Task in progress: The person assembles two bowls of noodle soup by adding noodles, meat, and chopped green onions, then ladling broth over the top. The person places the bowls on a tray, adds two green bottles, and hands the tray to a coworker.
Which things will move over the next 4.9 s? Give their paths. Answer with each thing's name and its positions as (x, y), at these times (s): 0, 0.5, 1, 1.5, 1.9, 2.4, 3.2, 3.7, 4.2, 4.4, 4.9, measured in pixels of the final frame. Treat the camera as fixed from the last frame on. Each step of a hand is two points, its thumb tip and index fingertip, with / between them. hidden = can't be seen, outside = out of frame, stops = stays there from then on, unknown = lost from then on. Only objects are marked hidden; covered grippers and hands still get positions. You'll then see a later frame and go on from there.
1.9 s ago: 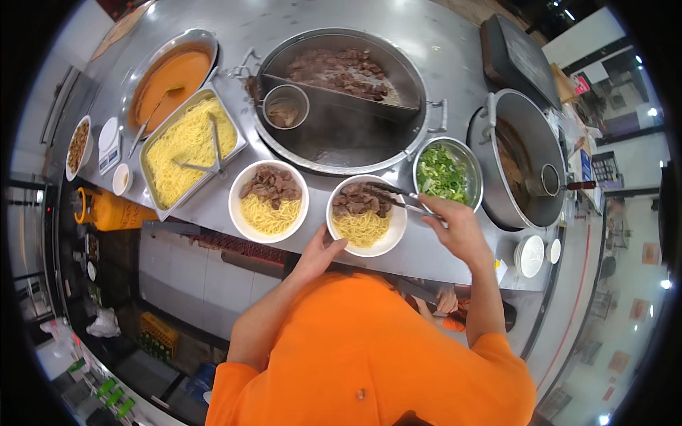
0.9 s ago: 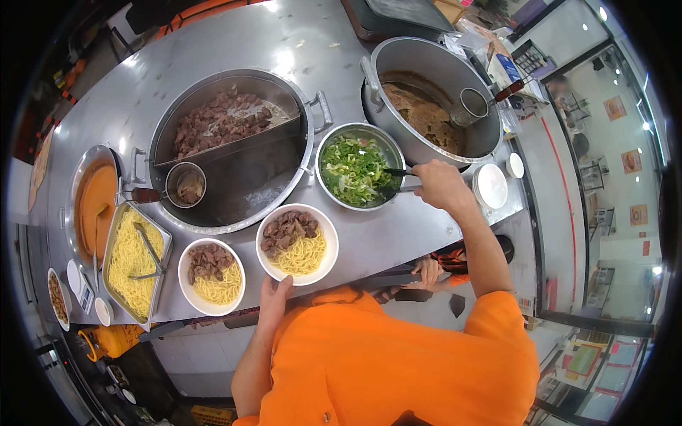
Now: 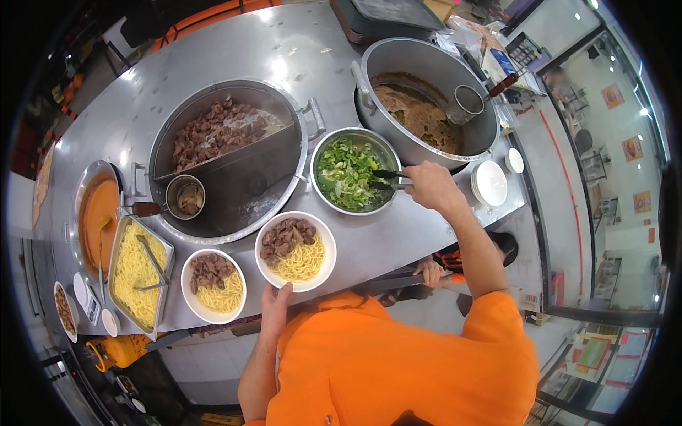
black-tipped metal tongs: (394, 180) (387, 181) (376, 187) (387, 177) (354, 232) (341, 248) (390, 186) (381, 181) (374, 177) (387, 181) (341, 243)
clump of chopped green onions: hidden hidden (356, 178) (356, 168) (319, 222) (318, 235) stops
left hand: (288, 284)/(283, 274) (289, 284)/(284, 275) (290, 283)/(284, 274) (290, 282)/(284, 272) (296, 282)/(288, 272) (313, 288)/(313, 285) (312, 288)/(309, 286) (312, 289)/(308, 288) (312, 287)/(310, 285) (314, 289)/(311, 284) (300, 282)/(297, 274)
right hand: (411, 192)/(409, 178) (400, 197)/(400, 176) (390, 200)/(388, 185) (407, 191)/(402, 174) (385, 244)/(375, 224) (366, 265)/(359, 239) (411, 199)/(406, 179) unknown

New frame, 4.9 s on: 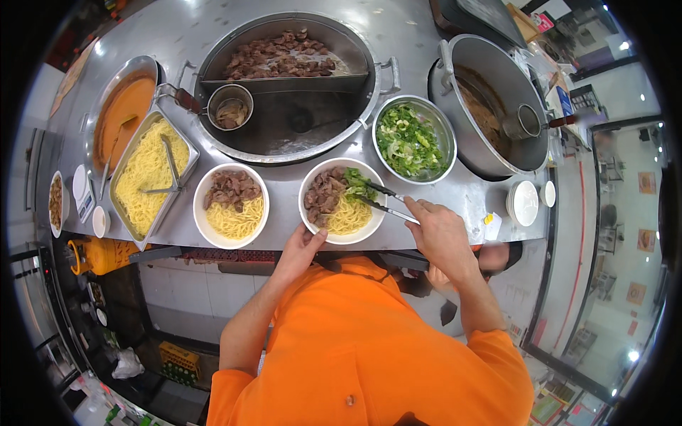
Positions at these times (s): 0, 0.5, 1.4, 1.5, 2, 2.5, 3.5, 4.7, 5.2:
black-tipped metal tongs: (384, 200) (422, 188) (449, 172) (444, 174) (439, 150) (427, 139) (449, 156) (425, 137) (438, 146)
left hand: (323, 229)/(319, 220) (315, 233)/(314, 223) (207, 239)/(200, 232) (208, 239)/(201, 232) (209, 240)/(203, 233) (210, 239)/(203, 232) (211, 239)/(205, 231) (215, 235)/(210, 228) (234, 235)/(229, 231)
right hand: (412, 225)/(409, 200) (441, 214)/(441, 185) (464, 189)/(464, 169) (460, 192)/(461, 171) (455, 172)/(459, 153) (439, 160)/(448, 143) (460, 174)/(464, 161) (438, 153)/(439, 139) (456, 172)/(457, 154)

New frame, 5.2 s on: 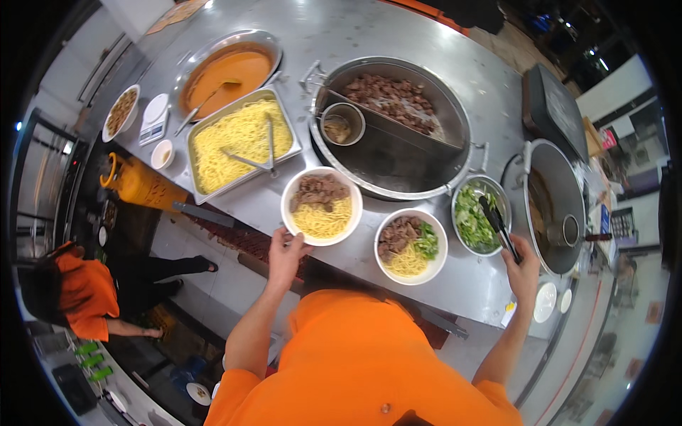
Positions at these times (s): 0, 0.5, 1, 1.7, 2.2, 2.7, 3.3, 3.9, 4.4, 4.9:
black-tipped metal tongs: (499, 227) (378, 218) (363, 205) (495, 214) (483, 210) (470, 225) (365, 214) (357, 218) (483, 224) (498, 219)
white bowl of noodles and beef: (321, 206) (327, 210) (326, 210) (315, 211) (319, 212) (323, 210) (330, 213) (334, 215) (320, 224) (318, 223)
clump of chopped green onions: (486, 201) (351, 199) (338, 195) (337, 198) (337, 198) (337, 198) hidden hidden hidden hidden
left hand: (299, 233)/(293, 228) (331, 245)/(325, 246) (330, 245)/(326, 244) (315, 246)/(313, 246) (320, 247)/(318, 247) (319, 246)/(313, 240) (303, 237)/(295, 220) (307, 236)/(306, 215) (293, 244)/(300, 228) (286, 246)/(292, 226)
right hand: (506, 252)/(511, 237) (399, 237)/(398, 214) (385, 233)/(386, 206) (499, 235)/(505, 217) (490, 229)/(493, 215) (484, 249)/(484, 228) (392, 244)/(395, 218) (375, 261)/(386, 233) (478, 243)/(501, 236) (461, 194)/(472, 191)

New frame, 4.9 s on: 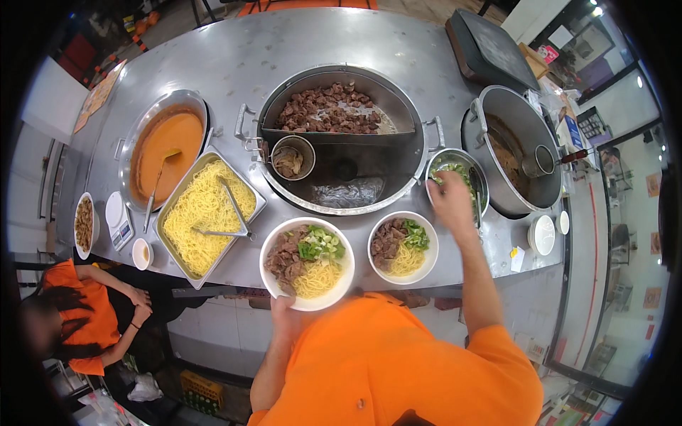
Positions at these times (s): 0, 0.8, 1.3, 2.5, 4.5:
white bowl of noodles and beef: (307, 263) (301, 259) (303, 254) (298, 239) (331, 209)
long-handled steel ladle: (388, 177) (391, 179) (373, 157) (374, 176) (328, 411)
left hand: (289, 298)/(285, 274) (274, 286)/(282, 267) (269, 279)/(277, 261) (263, 266)/(270, 249) (289, 231)/(309, 222)
right hand: (429, 184)/(439, 175) (416, 172)/(424, 175) (371, 151)/(381, 155) (379, 173)/(384, 173) outside

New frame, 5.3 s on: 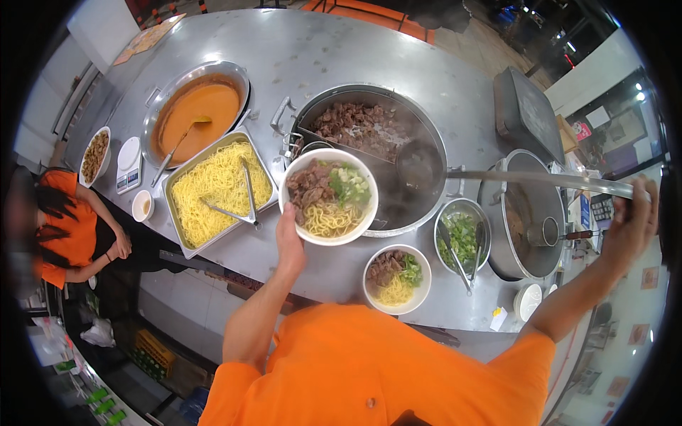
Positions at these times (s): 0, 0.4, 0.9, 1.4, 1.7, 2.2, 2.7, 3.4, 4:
white bowl of noodles and beef: (328, 197) (325, 201) (324, 202) (324, 200) (324, 201) (329, 201) (341, 199) (347, 199) (348, 198)
long-handled steel ladle: (506, 177) (430, 184) (396, 199) (409, 192) (431, 170) (481, 118) (456, 143) (431, 146) (442, 180)
left hand: (284, 204)/(299, 199) (277, 218)/(286, 207) (273, 221)/(283, 209) (273, 219)/(286, 207) (272, 219)/(285, 208) (287, 212)/(296, 205) (298, 204)/(316, 202) stops
right hand: (639, 185)/(638, 177) (434, 176)/(446, 181) (400, 198)/(403, 197) (418, 175)/(422, 184) (472, 138)/(473, 148) (598, 36)/(589, 27) (618, 93)/(604, 59) (607, 263)/(616, 256) (556, 336)/(582, 358)

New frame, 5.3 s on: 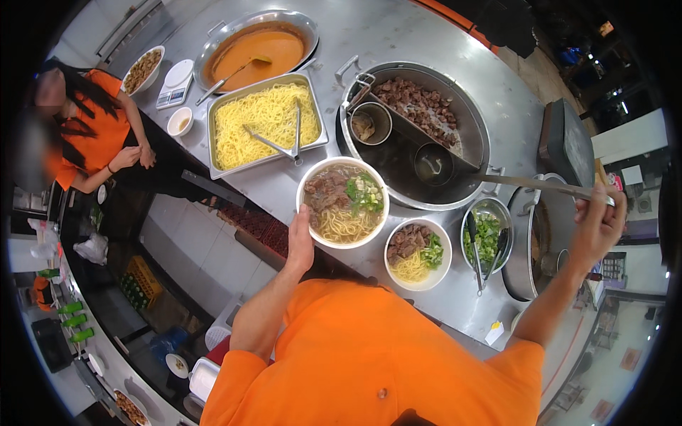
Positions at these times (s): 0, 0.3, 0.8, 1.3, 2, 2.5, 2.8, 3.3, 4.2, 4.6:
white bowl of noodles and beef: (418, 253) (418, 253) (418, 253) (418, 253) (411, 254) (386, 236) (386, 210) (400, 189) (406, 167) (393, 165)
white bowl of noodles and beef: (343, 202) (320, 208) (321, 196) stops
long-handled steel ladle: (514, 182) (470, 181) (443, 175) (422, 162) (435, 167) (504, 156) (540, 144) (559, 186) (499, 221) (556, 169)
left hand: (300, 207)/(315, 205) (286, 211)/(296, 211) (286, 194)/(293, 205) (339, 269)/(337, 262) (384, 260)/(385, 239) (353, 254)/(349, 232) (350, 215)/(350, 206) (370, 192)/(367, 185) (373, 168)/(372, 165) (361, 169)/(361, 166)
right hand: (598, 184)/(596, 193) (525, 166)/(525, 177) (454, 165)/(460, 175) (425, 162)/(428, 162) (446, 156)/(452, 166) (561, 125)/(557, 136) (648, 114)/(640, 120) unknown

